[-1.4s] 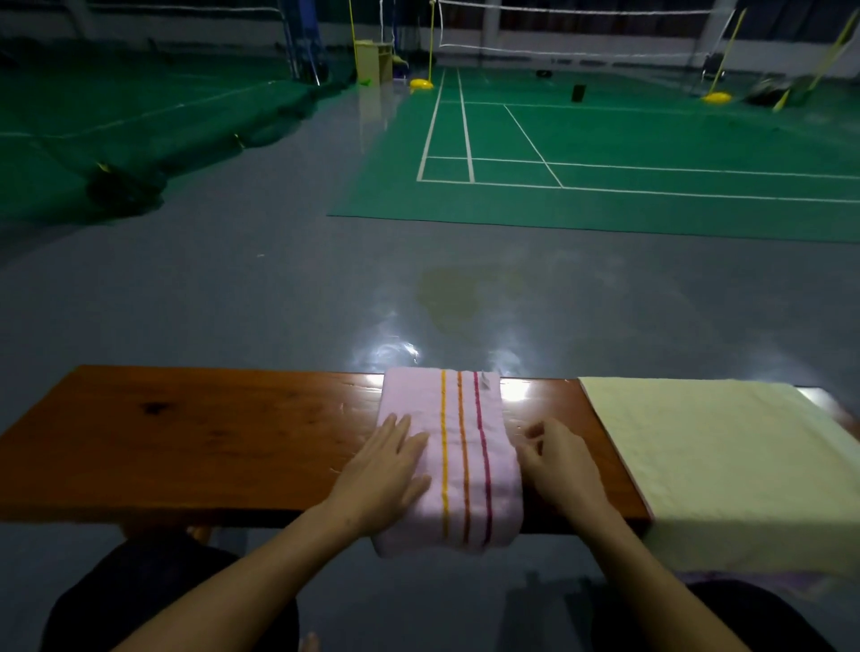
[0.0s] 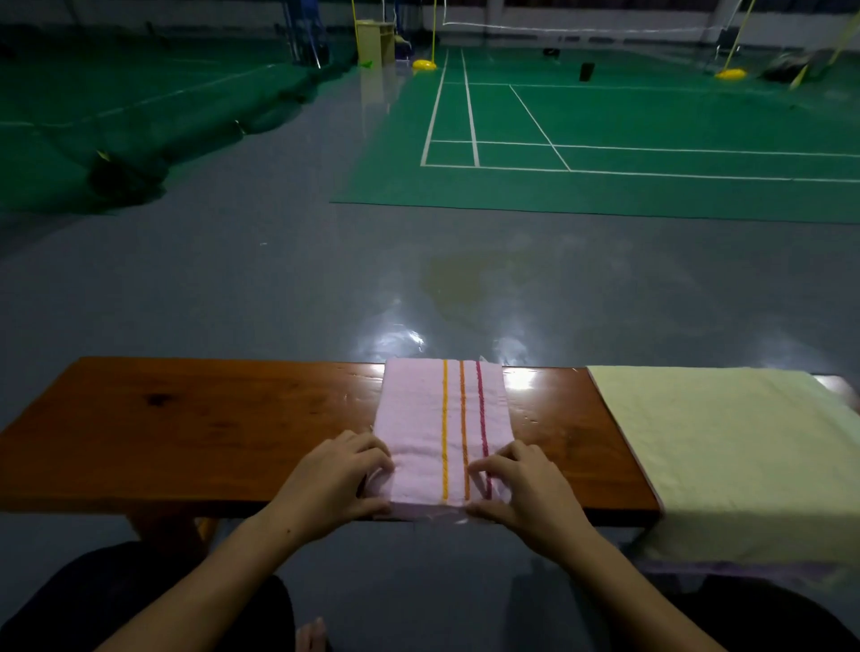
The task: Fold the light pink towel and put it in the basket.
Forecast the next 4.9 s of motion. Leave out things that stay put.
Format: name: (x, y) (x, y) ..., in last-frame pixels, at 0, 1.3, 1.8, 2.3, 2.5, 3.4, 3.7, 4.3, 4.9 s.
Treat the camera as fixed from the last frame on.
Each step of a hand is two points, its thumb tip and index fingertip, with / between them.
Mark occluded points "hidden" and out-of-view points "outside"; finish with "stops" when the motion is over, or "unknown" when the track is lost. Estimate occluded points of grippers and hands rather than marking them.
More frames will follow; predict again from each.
light pink striped towel: (442, 441) (441, 453) (443, 447) (446, 421) (443, 422) (437, 423) (431, 426) (434, 426) (433, 417)
left hand: (396, 504)/(395, 469) (391, 457)/(392, 448) (400, 398)/(404, 402) (402, 355)/(398, 366) (398, 361)/(391, 371) (424, 418)/(420, 387) (416, 419)/(400, 374) (395, 474)/(394, 442) (381, 466)/(391, 437)
right hand: (461, 505)/(469, 467) (471, 459)/(474, 456) (480, 475)/(473, 410) (478, 383)/(482, 378) (478, 383)/(482, 380) (429, 422)/(429, 387) (452, 421)/(461, 383) (477, 446)/(475, 425) (471, 467)/(463, 434)

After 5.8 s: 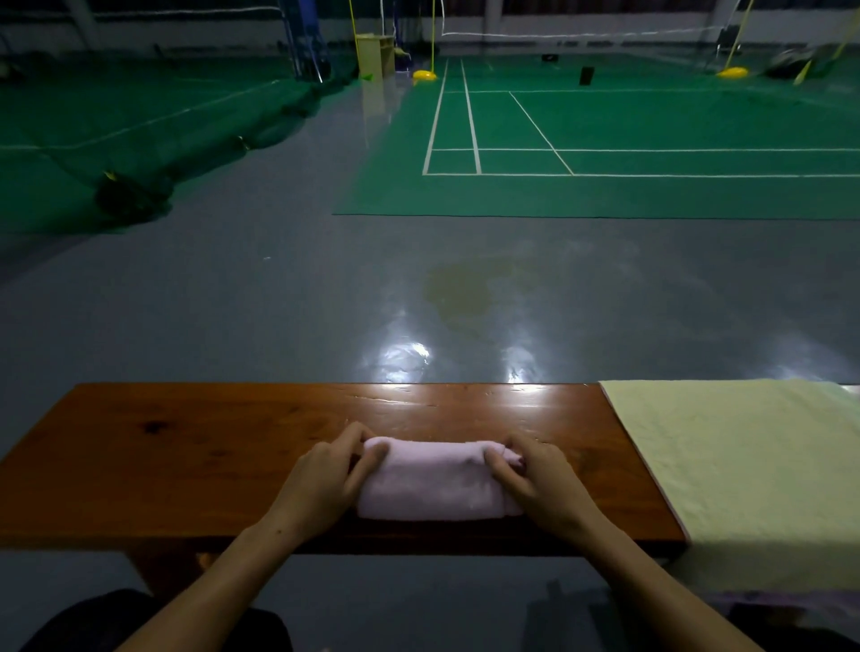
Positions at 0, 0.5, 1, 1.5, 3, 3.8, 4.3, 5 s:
light pink striped towel: (437, 480) (436, 482) (435, 483) (424, 485) (330, 448) outside outside outside
left hand: (381, 442)/(374, 453) (387, 436)/(373, 436) (428, 487)/(405, 437) (403, 443)/(372, 420) (304, 397)/(283, 383) outside outside outside
right hand: (486, 450)/(496, 463) (498, 442)/(516, 432) (450, 491)/(455, 440) (456, 479)/(475, 490) (375, 460)/(384, 397) outside outside outside

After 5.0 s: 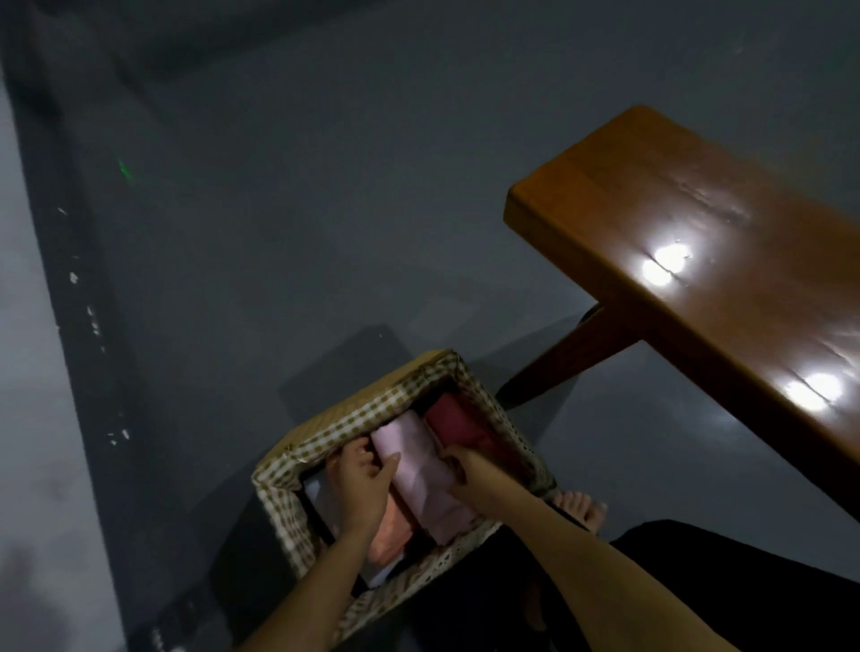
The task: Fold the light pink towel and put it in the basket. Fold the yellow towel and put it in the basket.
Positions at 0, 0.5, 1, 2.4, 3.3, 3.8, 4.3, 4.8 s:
light pink striped towel: (423, 477) (445, 539) hidden hidden hidden hidden hidden hidden
left hand: (398, 458)/(375, 447) (463, 419)/(468, 425) outside unknown
right hand: (428, 450)/(457, 446) (516, 450)/(531, 447) outside unknown

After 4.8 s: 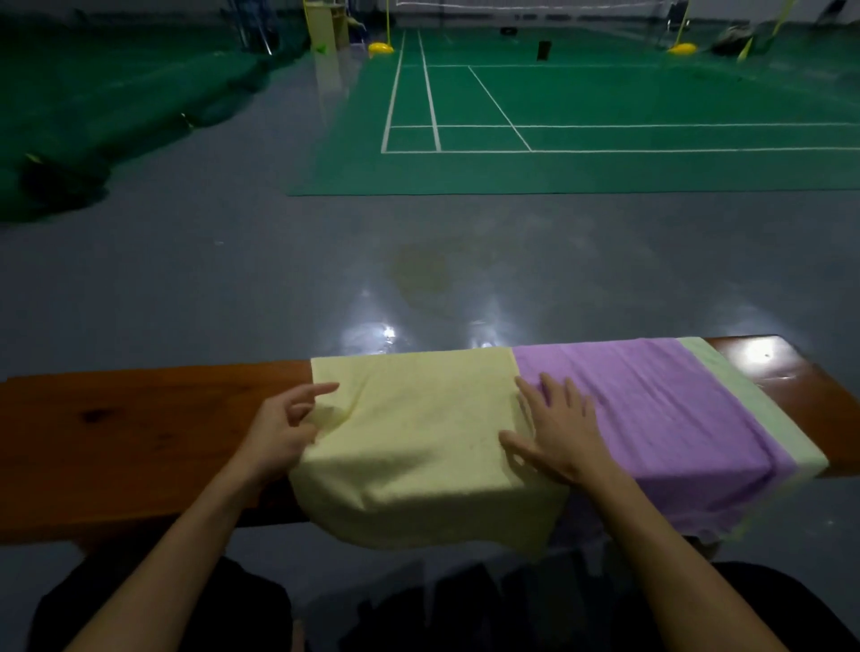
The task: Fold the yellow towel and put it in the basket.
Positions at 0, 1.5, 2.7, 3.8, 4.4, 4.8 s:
yellow towel: (419, 444) (388, 448) (358, 421) (322, 412) (354, 496) (371, 438)
left hand: (312, 430)/(336, 390) (294, 388)/(299, 377) (225, 256)/(218, 213) (64, 211)/(99, 279) (183, 305)/(177, 363) (252, 300)/(236, 347)
right hand: (504, 429)/(521, 377) (490, 401)/(484, 368) (515, 283)/(535, 251) (546, 237)/(545, 266) (501, 303)/(530, 353) (460, 304)/(483, 339)

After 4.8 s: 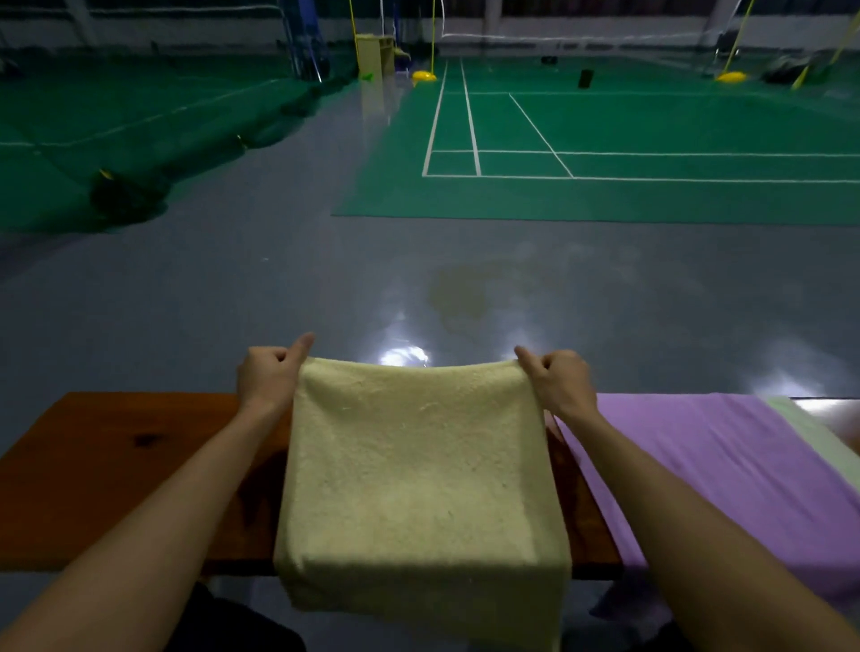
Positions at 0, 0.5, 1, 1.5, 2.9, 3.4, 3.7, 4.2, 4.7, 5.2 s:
yellow towel: (423, 491) (421, 490) (421, 490) (417, 491) (422, 499) (398, 501) (387, 495) (390, 487) (403, 451) (453, 416)
left hand: (308, 333)/(288, 381) (341, 375)/(332, 376) (399, 486)/(383, 442) (449, 461)/(436, 443) (483, 444)/(475, 438) (439, 439)/(427, 433) (437, 429)/(413, 421) (399, 420)/(377, 418) (402, 353)/(382, 327) (390, 318)/(386, 309)
right hand: (521, 348)/(546, 389) (490, 386)/(502, 379) (466, 472)/(482, 434) (521, 494)/(549, 516) (507, 518)/(504, 513) (482, 476)/(484, 472) (458, 451)/(463, 449) (479, 429)/(483, 424) (500, 366)/(501, 361) (532, 319)/(534, 319)

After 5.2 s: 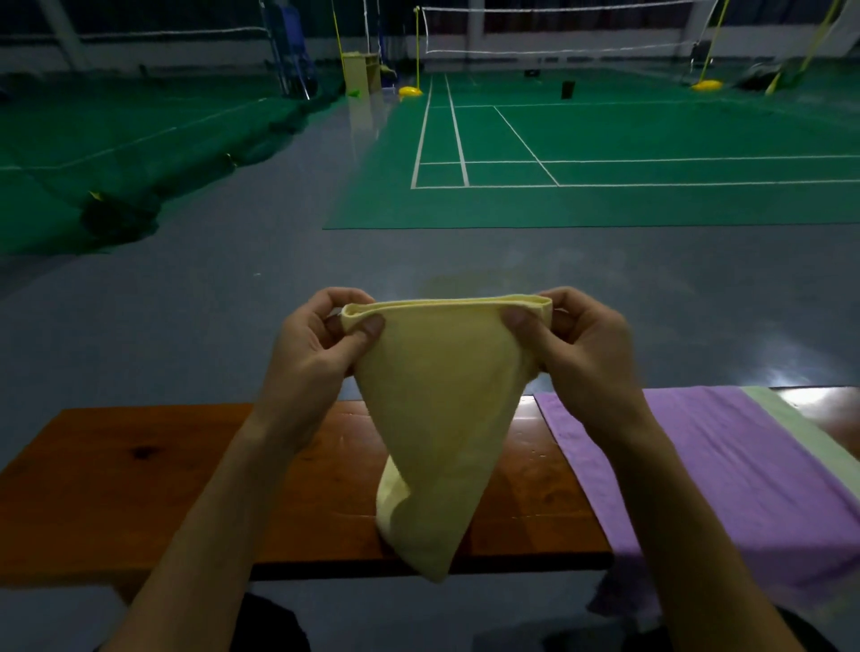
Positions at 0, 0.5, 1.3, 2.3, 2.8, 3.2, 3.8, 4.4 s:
yellow towel: (441, 410) (458, 445) (441, 478) (442, 497) (443, 472) (443, 472) (445, 475) (443, 455)
left hand: (377, 319)/(374, 311) (356, 338)/(362, 342) (390, 354)/(386, 352) (409, 505)/(405, 481) (427, 509)/(416, 458) (429, 490)/(410, 436) (393, 550)/(401, 512) (397, 507)/(391, 501)
right hand: (511, 315)/(514, 316) (550, 324)/(531, 331) (482, 349)/(481, 351) (493, 509)/(514, 526) (439, 519)/(443, 484) (444, 491)/(456, 439) (497, 526)/(494, 493) (492, 501)/(494, 490)

